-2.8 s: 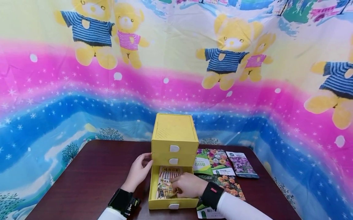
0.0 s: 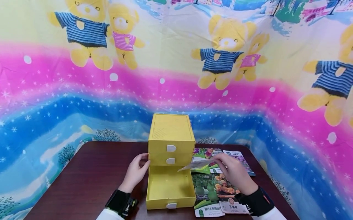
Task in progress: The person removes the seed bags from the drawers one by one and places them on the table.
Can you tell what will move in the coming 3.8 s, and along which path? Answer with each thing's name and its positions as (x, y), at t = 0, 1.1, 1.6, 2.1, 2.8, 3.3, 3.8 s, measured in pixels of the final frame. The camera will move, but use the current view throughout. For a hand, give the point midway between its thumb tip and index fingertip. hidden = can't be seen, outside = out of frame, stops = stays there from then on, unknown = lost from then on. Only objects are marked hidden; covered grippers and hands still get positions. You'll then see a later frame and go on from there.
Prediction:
seed packet with striped awning picture: (197, 164) (231, 165) (247, 170) (254, 177) (255, 182) (255, 189) (254, 193)
right hand: (214, 161) (246, 164) (262, 169) (274, 178) (275, 189) (273, 201) (269, 206)

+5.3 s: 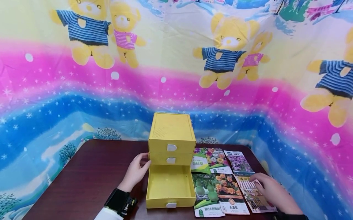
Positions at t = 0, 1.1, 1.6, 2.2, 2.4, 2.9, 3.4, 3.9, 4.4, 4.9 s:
yellow drawer with white handle: (171, 189) (171, 189) (171, 189) (171, 190) (171, 190) (171, 188) (171, 185) (170, 182) (170, 178) (170, 174)
left hand: (151, 158) (151, 159) (153, 161) (152, 173) (152, 178) (152, 180) (152, 175) (152, 170) (151, 166) (151, 162)
right hand: (251, 184) (198, 168) (187, 174) (183, 188) (184, 189) (184, 187) (186, 181) (188, 174) (189, 170) (189, 162)

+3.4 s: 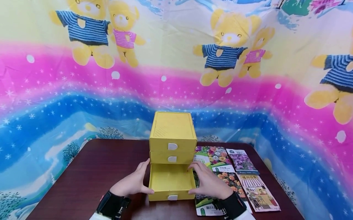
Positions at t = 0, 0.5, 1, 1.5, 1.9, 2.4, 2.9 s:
yellow drawer with white handle: (172, 184) (172, 181) (171, 176) (171, 173) (171, 171) (171, 170) hidden
left hand: (153, 174) (153, 169) (153, 165) (153, 161) (153, 158) (153, 157) unknown
right hand: (187, 180) (189, 173) (190, 168) (190, 161) (190, 158) (189, 156) unknown

